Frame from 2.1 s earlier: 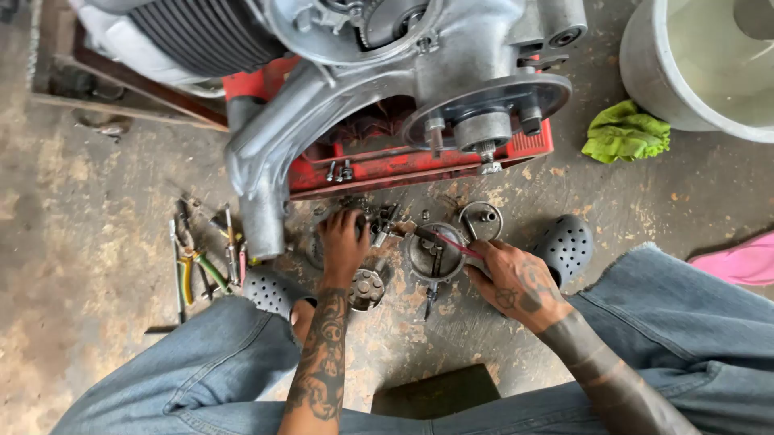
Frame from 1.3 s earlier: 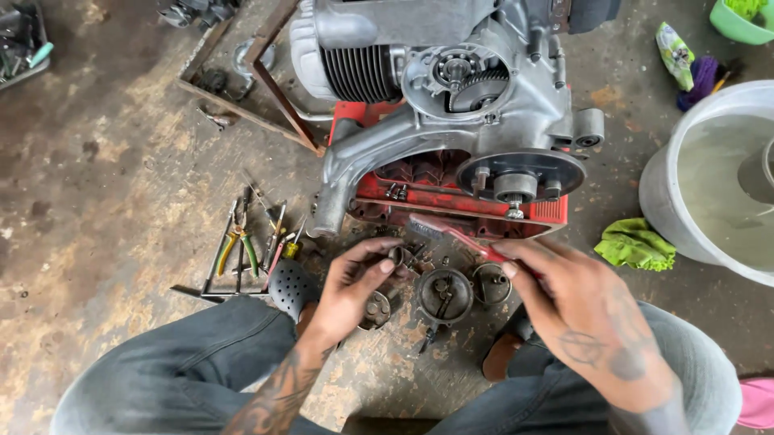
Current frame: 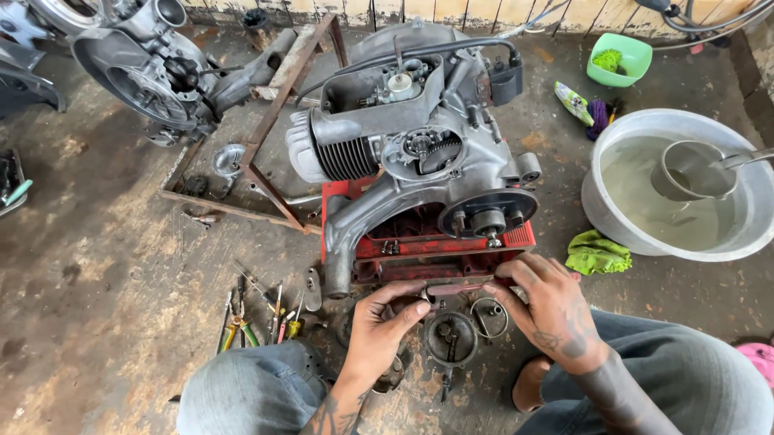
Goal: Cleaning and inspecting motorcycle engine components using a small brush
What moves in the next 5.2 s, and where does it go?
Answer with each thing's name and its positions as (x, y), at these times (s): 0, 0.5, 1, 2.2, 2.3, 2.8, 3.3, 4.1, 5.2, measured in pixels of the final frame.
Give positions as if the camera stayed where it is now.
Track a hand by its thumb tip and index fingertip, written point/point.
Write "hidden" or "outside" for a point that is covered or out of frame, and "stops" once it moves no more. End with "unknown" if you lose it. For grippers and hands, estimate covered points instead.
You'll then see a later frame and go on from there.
red-handled small brush: (481, 285) (482, 298) (486, 295) (484, 296) (483, 299) (484, 312) (475, 302) stops
right hand: (489, 290)/(501, 279) (499, 319)/(502, 301) (505, 307)/(506, 291) (503, 302)/(498, 286) (501, 306)/(494, 293) (498, 332)/(503, 308) (492, 319)/(488, 302) (500, 304)/(499, 294) (495, 321)/(485, 301)

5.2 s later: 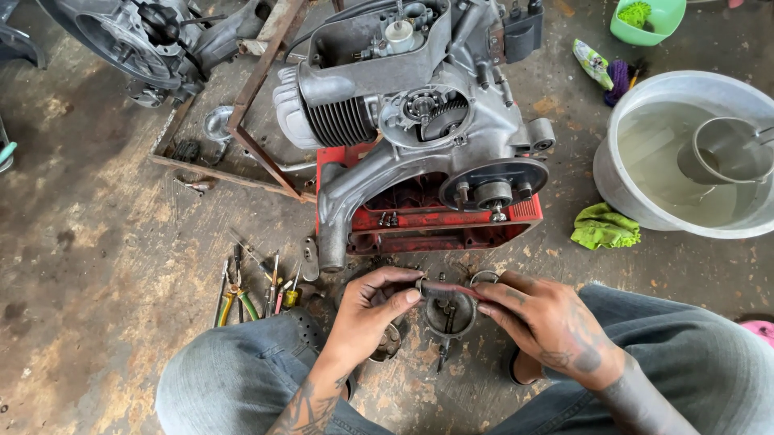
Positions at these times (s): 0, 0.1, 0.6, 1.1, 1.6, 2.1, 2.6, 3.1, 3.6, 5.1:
red-handled small brush: (467, 291) (470, 296) (466, 287) (463, 279) (456, 302) (461, 286) (470, 277) (464, 283) (458, 293) (461, 306)
left hand: (417, 298)/(421, 276) (413, 297)/(421, 279) (406, 293)/(418, 284) (403, 296)/(416, 277) (399, 296)/(411, 282) (405, 300)/(408, 295) (417, 305)/(415, 281) (414, 311)/(412, 286) (413, 310)/(407, 288) (401, 307)/(412, 291)
right hand: (488, 313)/(478, 292) (489, 311)/(481, 291) (476, 298)/(478, 281) (474, 294)/(470, 279) (466, 311)/(461, 293) (473, 295)/(468, 282) (477, 287)/(472, 274) (472, 294)/(466, 282) (466, 303)/(458, 287) (469, 313)/(466, 295)

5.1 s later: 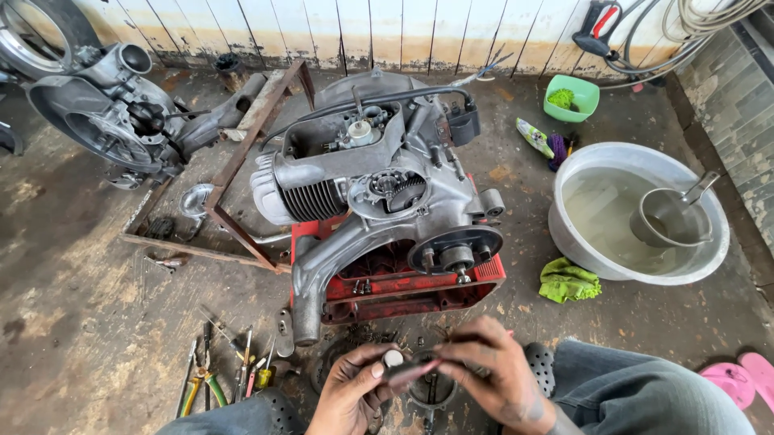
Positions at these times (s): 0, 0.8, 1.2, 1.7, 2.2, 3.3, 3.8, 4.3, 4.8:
small round metal cap: (393, 359) (393, 365) (399, 374) (403, 379) (404, 372) (405, 361) (402, 363) (404, 372) (401, 373)
left hand: (378, 369)/(389, 352) (376, 365)/(400, 356) (384, 376)/(401, 359) (393, 387)/(408, 368) (390, 378)/(400, 362) (390, 377)/(401, 370) (389, 374)/(404, 360) (392, 375)/(409, 366) (389, 371)/(407, 367)
right hand: (440, 370)/(435, 352) (445, 374)/(434, 358) (452, 361)/(444, 344) (450, 363)/(445, 347) (454, 360)/(445, 341) (447, 369)/(441, 351) (444, 370)/(437, 351) (448, 364)/(438, 346) (447, 365)/(442, 347)

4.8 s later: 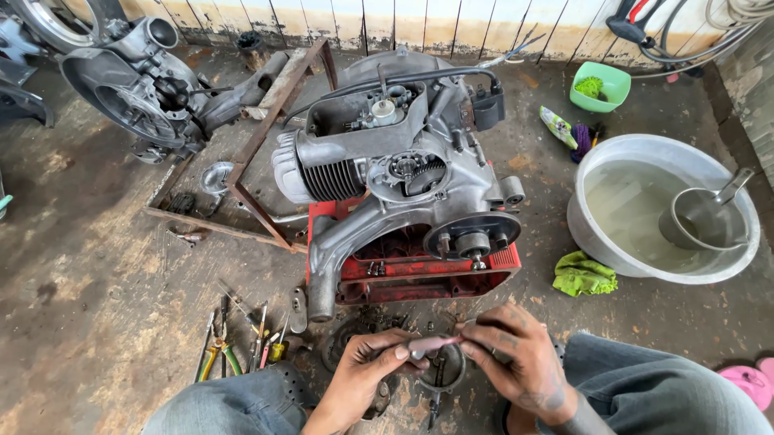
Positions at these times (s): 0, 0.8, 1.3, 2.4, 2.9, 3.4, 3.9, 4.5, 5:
left hand: (405, 350)/(422, 347) (399, 347)/(413, 337) (399, 344)/(413, 337) (398, 351)/(411, 330) (398, 348)/(411, 328) (400, 350)/(413, 326) (399, 349)/(412, 330) stops

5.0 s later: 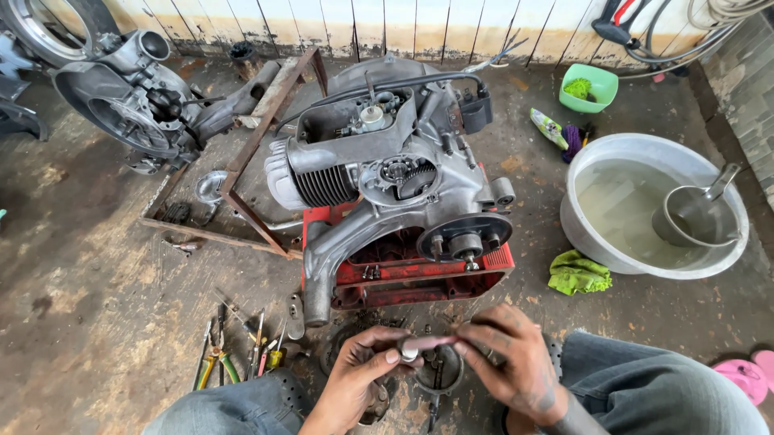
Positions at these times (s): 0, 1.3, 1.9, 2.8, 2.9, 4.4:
red-handled small brush: (446, 340) (450, 330) (450, 336) (445, 355) (453, 339) (448, 351)

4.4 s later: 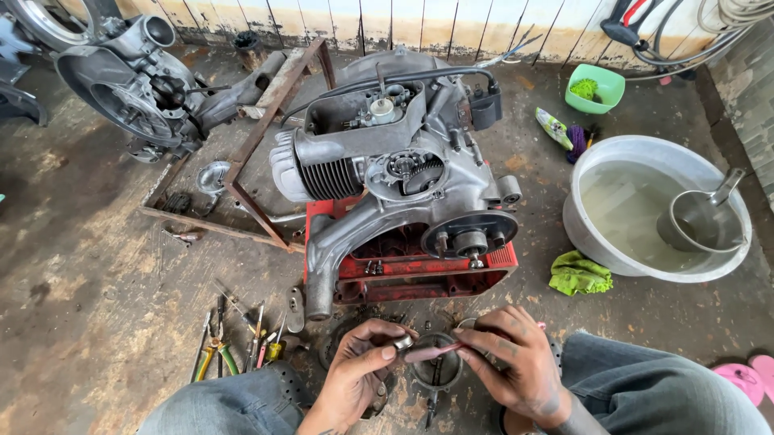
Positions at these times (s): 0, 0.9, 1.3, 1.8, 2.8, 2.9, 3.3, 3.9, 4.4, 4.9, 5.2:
red-handled small brush: (452, 348) (453, 332) (457, 338) (457, 341) (456, 342) (455, 336) (459, 347) stops
small round metal cap: (403, 343) (402, 325) (408, 329) (407, 331) (405, 330) (405, 331) (410, 333) (414, 335) stops
left hand: (390, 350)/(398, 333) (398, 337)/(403, 317) (411, 345)/(409, 321) (409, 344)/(412, 322) (405, 341)/(408, 326) (408, 342)/(410, 329) (410, 344)/(417, 328) (415, 347)/(418, 332) (415, 346)/(418, 327) (419, 353)/(423, 338) (415, 350)/(420, 336)
right hand: (462, 353)/(457, 332) (461, 341)/(458, 322) (469, 352)/(469, 340) (466, 355)/(460, 335) (464, 358)/(463, 343) (465, 349)/(464, 332) (468, 362)/(470, 343) (467, 355)/(469, 345) (461, 357)/(464, 353) (465, 357)/(467, 346) (463, 354)/(461, 341)

